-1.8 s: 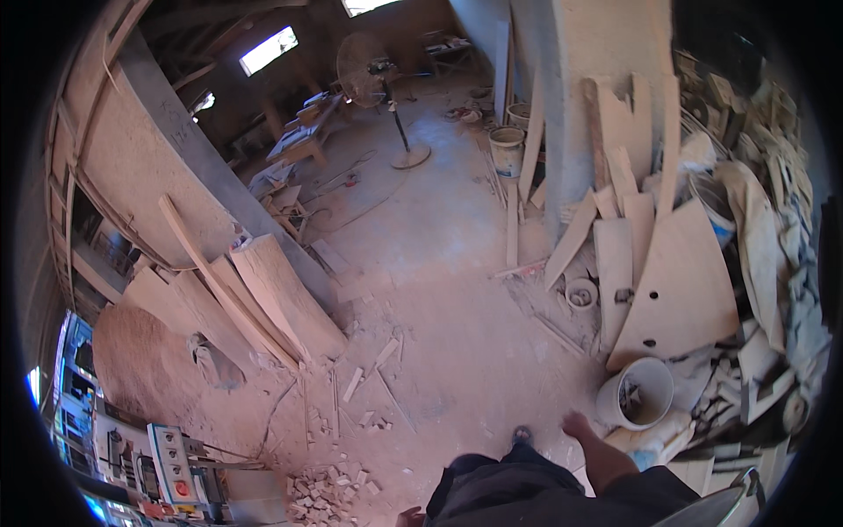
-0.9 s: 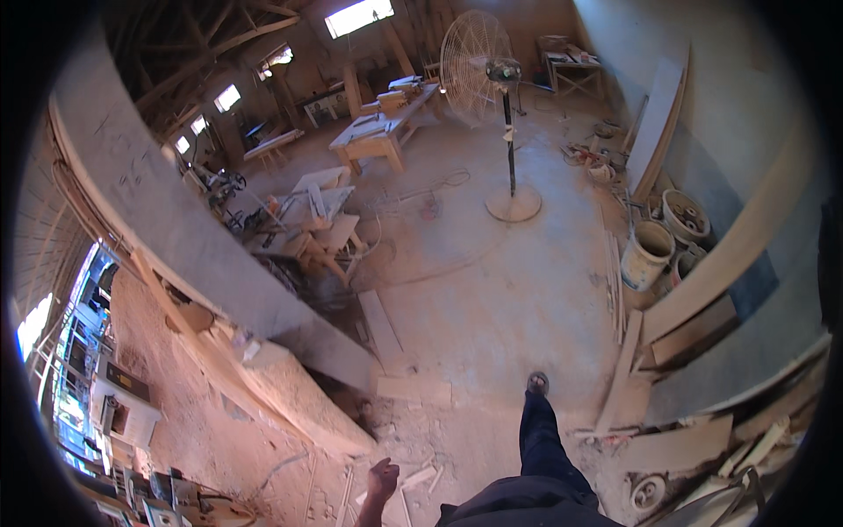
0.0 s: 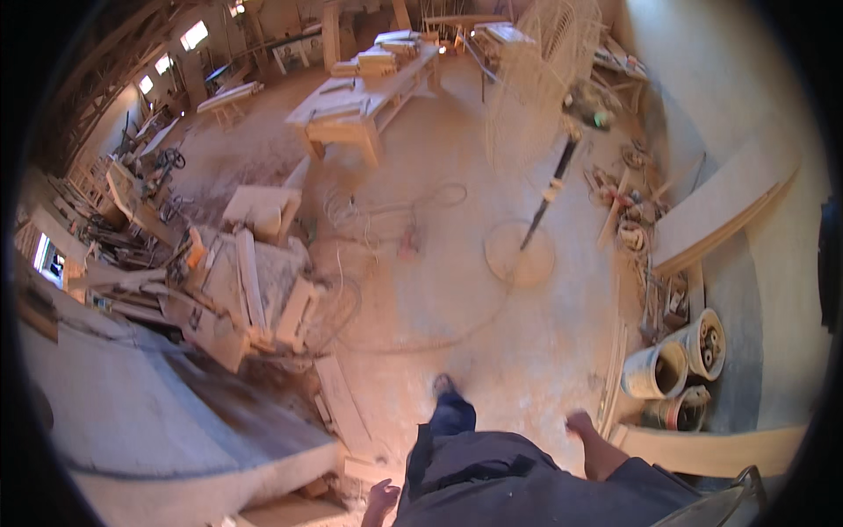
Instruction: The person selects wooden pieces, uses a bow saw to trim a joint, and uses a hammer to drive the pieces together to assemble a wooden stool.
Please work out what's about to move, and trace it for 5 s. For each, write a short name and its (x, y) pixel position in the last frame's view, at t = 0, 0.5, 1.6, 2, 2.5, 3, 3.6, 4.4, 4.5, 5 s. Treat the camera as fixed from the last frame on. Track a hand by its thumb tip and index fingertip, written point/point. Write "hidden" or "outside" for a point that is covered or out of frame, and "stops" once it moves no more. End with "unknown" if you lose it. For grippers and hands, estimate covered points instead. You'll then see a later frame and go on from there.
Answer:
left hand: (399, 488)/(392, 480) (403, 215)/(403, 212) (424, 141)/(429, 141) (340, 124)/(341, 125) (370, 130)/(368, 133) (389, 92)/(386, 96) (415, 84)/(413, 88) (452, 46)/(450, 48) (461, 44)/(459, 47) (492, 47)/(489, 52)
right hand: (565, 427)/(570, 429) (507, 368)/(507, 374) (469, 220)/(464, 227) (434, 177)/(436, 182) (441, 137)/(441, 139) (476, 109)/(475, 111) (491, 75)/(491, 76) (511, 59)/(513, 63) (511, 57)/(513, 60) (507, 58)/(514, 56)

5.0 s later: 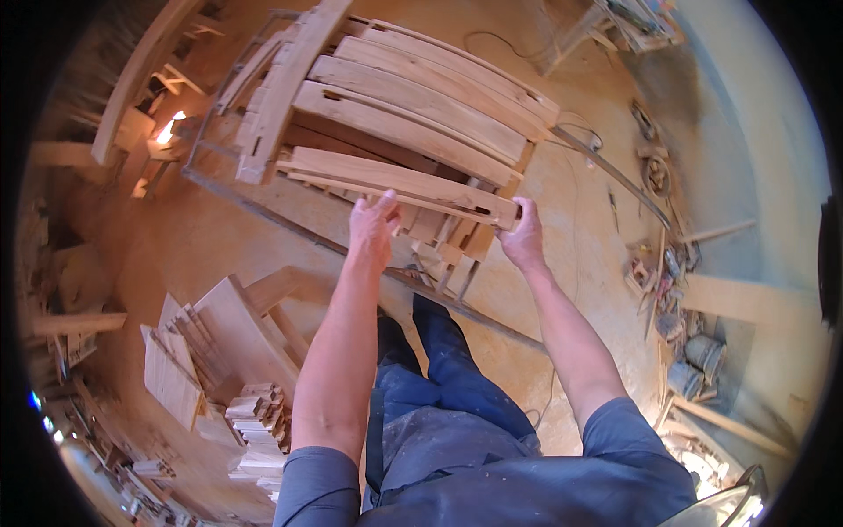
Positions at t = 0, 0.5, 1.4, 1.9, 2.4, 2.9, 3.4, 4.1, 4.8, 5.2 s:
slotted wooden stool leg: (398, 184) (419, 186) (472, 210) (419, 190) (415, 188) (426, 184) (411, 186) stops
slotted wooden stool leg: (408, 132) (408, 132) (408, 132) (408, 132) (408, 132) (408, 132) (408, 132) (417, 139) (418, 146) (422, 150)
left hand: (389, 192)/(374, 193) (384, 188)/(379, 187) (419, 219)/(424, 185) (351, 168)/(349, 163) (339, 158)/(328, 165) (343, 151)/(332, 169) (372, 179)/(368, 181) stops
right hand: (496, 226)/(514, 201) (493, 232)/(512, 205) (458, 235)/(459, 220) (410, 224)/(404, 215) (536, 216)/(534, 210) (508, 234)/(497, 227) (521, 180)/(512, 180) (518, 183)/(511, 191) (519, 191)/(511, 185) (528, 187)/(516, 203)

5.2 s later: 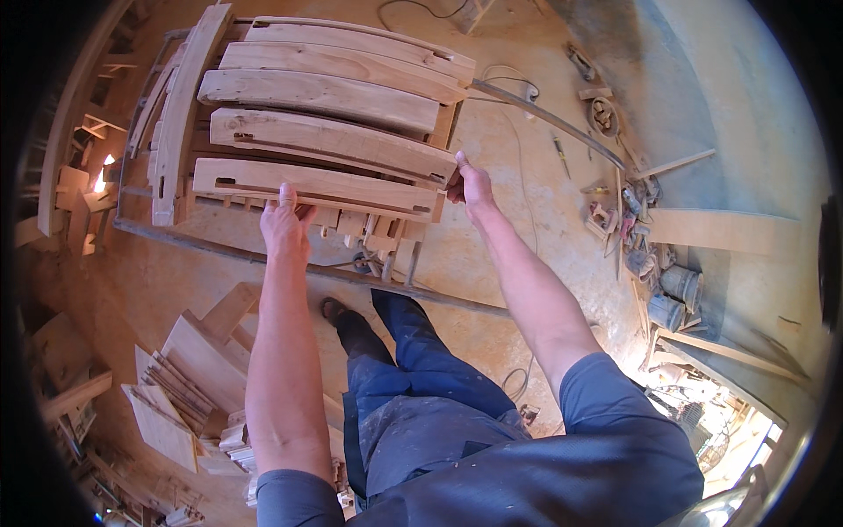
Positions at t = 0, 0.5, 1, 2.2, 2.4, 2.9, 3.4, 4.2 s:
slotted wooden stool leg: (341, 66) (341, 66) (341, 66) (341, 66) (341, 66) (341, 66) (338, 66) (372, 95)
left hand: (285, 186)/(284, 187) (283, 188)/(286, 191) (288, 187)/(291, 192) (289, 187)/(288, 189) (287, 188)/(288, 188) (289, 188)/(286, 187) (291, 190)/(290, 192) (300, 198)/(302, 192)
right hand: (456, 155)/(446, 174) (453, 165)/(440, 175) (430, 116)/(432, 117) (412, 128)/(419, 127) (407, 140)/(405, 112) (470, 103)/(472, 103) (467, 95)/(470, 77) (550, 174)/(527, 158)

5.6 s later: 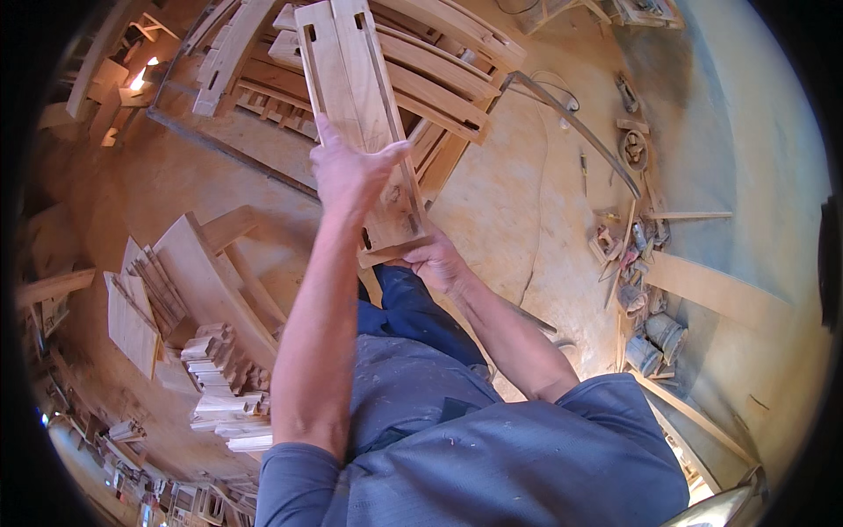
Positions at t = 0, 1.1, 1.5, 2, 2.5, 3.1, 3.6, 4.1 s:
slotted wooden stool leg: (340, 119) (286, 453) (323, 501) (352, 513) (370, 523) outside outside outside
slotted wooden stool leg: (377, 116) (290, 450) (316, 502) (344, 519) (359, 521) outside (412, 523) outside
left hand: (398, 150)/(327, 122) (296, 474)/(290, 442) (341, 506)/(316, 492) (368, 518)/(344, 508) (385, 517)/outside outside/(415, 526) outside outside
right hand: (407, 257)/(398, 213) (289, 443)/(278, 423) (330, 449)/(323, 438) (331, 416)/(327, 406) (371, 520)/(366, 510) outside/(407, 523) outside outside

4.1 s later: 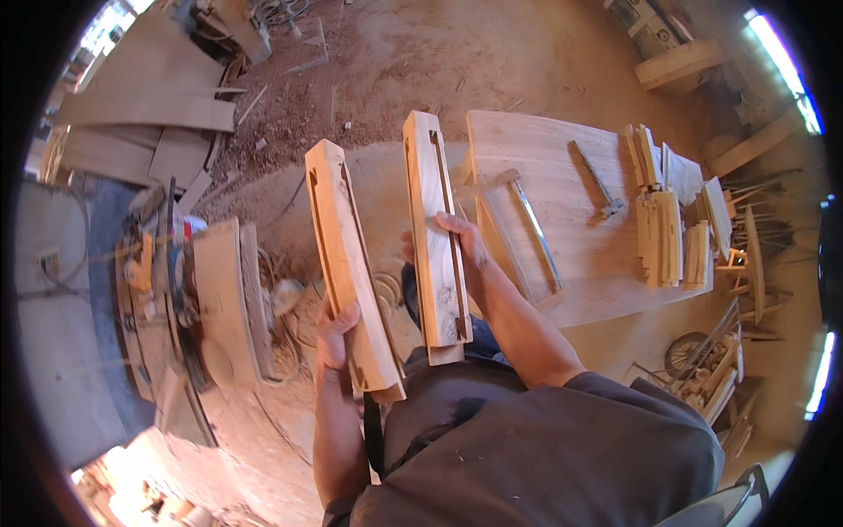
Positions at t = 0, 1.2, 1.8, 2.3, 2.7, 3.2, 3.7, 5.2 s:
slotted wooden stool leg: (350, 270) outside outside outside outside (562, 34) (563, 112) (520, 134)
slotted wooden stool leg: (437, 235) outside outside outside outside (569, 40) (567, 122) (528, 150)
left hand: (355, 307)/(357, 283) outside outside outside outside (581, 24)/(582, 40) (583, 118)/(579, 105) (636, 153)/(650, 161)
right hand: (440, 215)/(415, 226) outside outside outside outside (544, 35)/(539, 52) (510, 90)/(504, 102) (512, 131)/(533, 151)

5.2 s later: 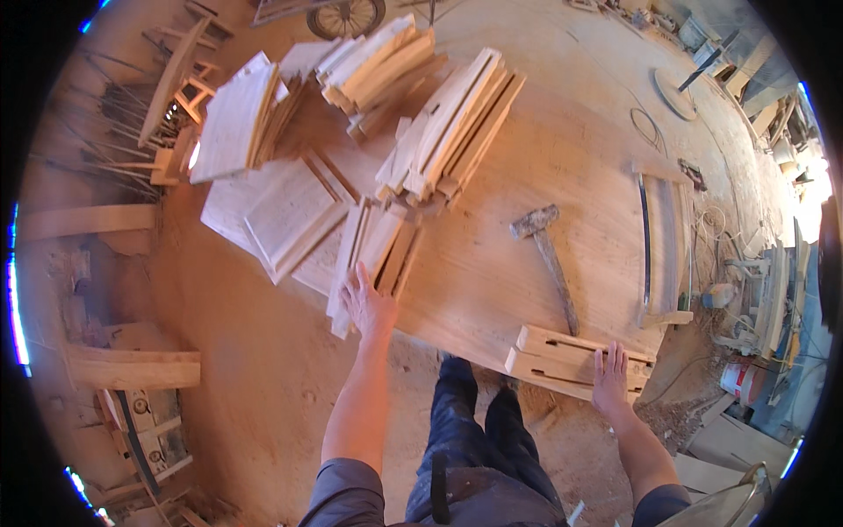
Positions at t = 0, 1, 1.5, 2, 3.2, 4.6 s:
straight tenoned wooden rail: (379, 250) (528, 324) (499, 266) (486, 177) (566, 366) (475, 277)
curved tenoned wooden rail: (373, 55) (373, 55) (380, 50) (425, 134) (535, 332) (384, 65)
left hand: (381, 294)/(356, 268) (391, 279)/(392, 269) (357, 90)/(347, 68) (410, 204)/(407, 175) (515, 377)/(515, 323) (373, 129)/(369, 119)
right hand: (601, 381)/(600, 350) (523, 333)/(504, 329) (496, 309)/(487, 300) (490, 222)/(482, 201) (575, 354)/(561, 316) (481, 311)/(464, 295)

